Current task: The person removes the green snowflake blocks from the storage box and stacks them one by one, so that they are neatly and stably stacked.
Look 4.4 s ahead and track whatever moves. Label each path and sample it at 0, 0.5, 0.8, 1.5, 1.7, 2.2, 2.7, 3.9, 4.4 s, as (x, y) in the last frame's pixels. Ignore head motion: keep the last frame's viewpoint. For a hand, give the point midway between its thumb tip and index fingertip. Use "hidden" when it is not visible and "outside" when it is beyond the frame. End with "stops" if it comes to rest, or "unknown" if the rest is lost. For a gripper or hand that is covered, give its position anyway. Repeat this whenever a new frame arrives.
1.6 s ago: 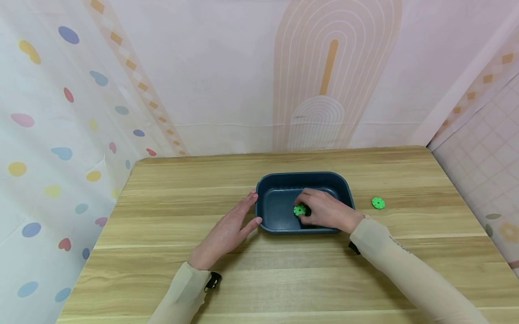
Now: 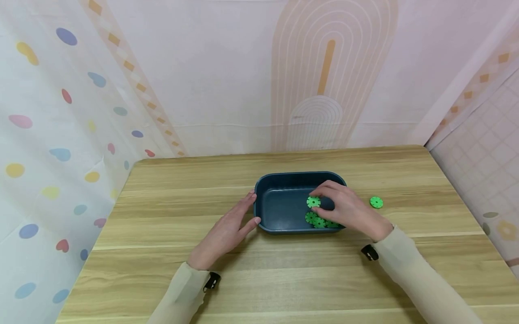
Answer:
green snowflake block: (313, 202) (321, 200) (327, 198) (339, 195) (342, 193) (350, 193) (358, 190) (374, 192) (377, 195)
right hand: (299, 205) (307, 201) (313, 200) (324, 196) (328, 195) (337, 194) (343, 193) (358, 194) (363, 196)

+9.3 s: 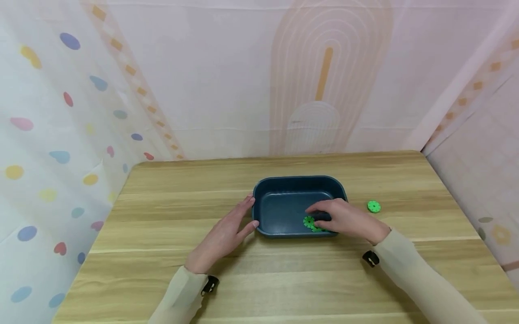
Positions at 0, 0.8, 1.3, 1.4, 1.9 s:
green snowflake block: (309, 221) (307, 221) (299, 215) stops

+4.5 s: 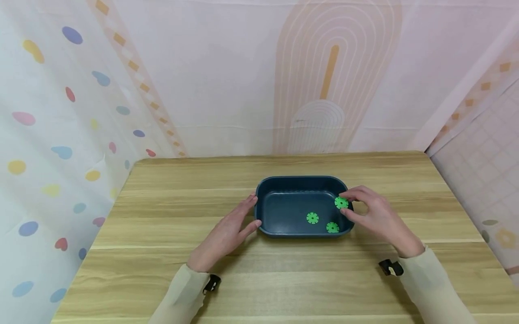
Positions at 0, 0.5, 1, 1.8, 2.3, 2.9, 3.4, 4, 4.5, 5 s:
green snowflake block: (341, 202) (349, 201) (358, 199) (373, 199) (377, 200) (379, 203) stops
right hand: (328, 203) (335, 202) (344, 200) (358, 201) (363, 201) (366, 202) (366, 203) (364, 204) stops

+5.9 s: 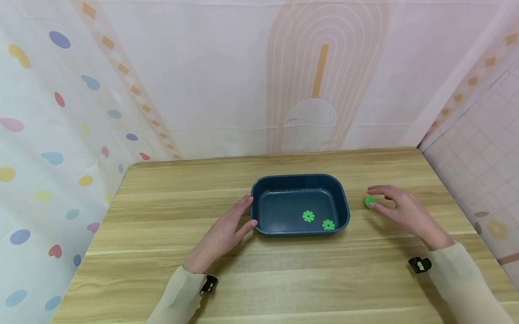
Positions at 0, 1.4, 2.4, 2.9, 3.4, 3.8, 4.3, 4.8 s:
green snowflake block: (308, 216) (308, 216) (308, 216) (308, 216) (301, 214) (300, 214) stops
right hand: (355, 198) (308, 212) (293, 214) (293, 214) (286, 214) stops

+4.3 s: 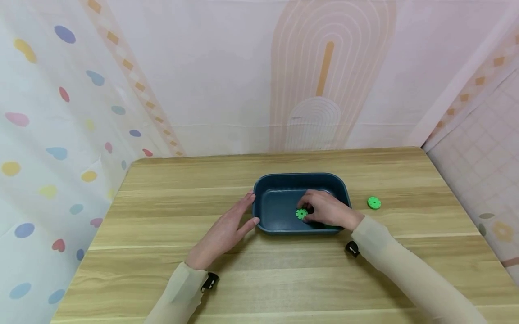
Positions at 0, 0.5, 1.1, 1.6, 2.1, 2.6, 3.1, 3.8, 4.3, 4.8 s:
green snowflake block: (302, 213) (299, 212) (302, 203) (311, 201) (329, 197) (346, 192) (360, 191) (374, 190) (378, 195) (376, 196)
right hand: (288, 214) (286, 211) (289, 204) (297, 202) (315, 198) (332, 194) (346, 192) (359, 193) (364, 196) (363, 197)

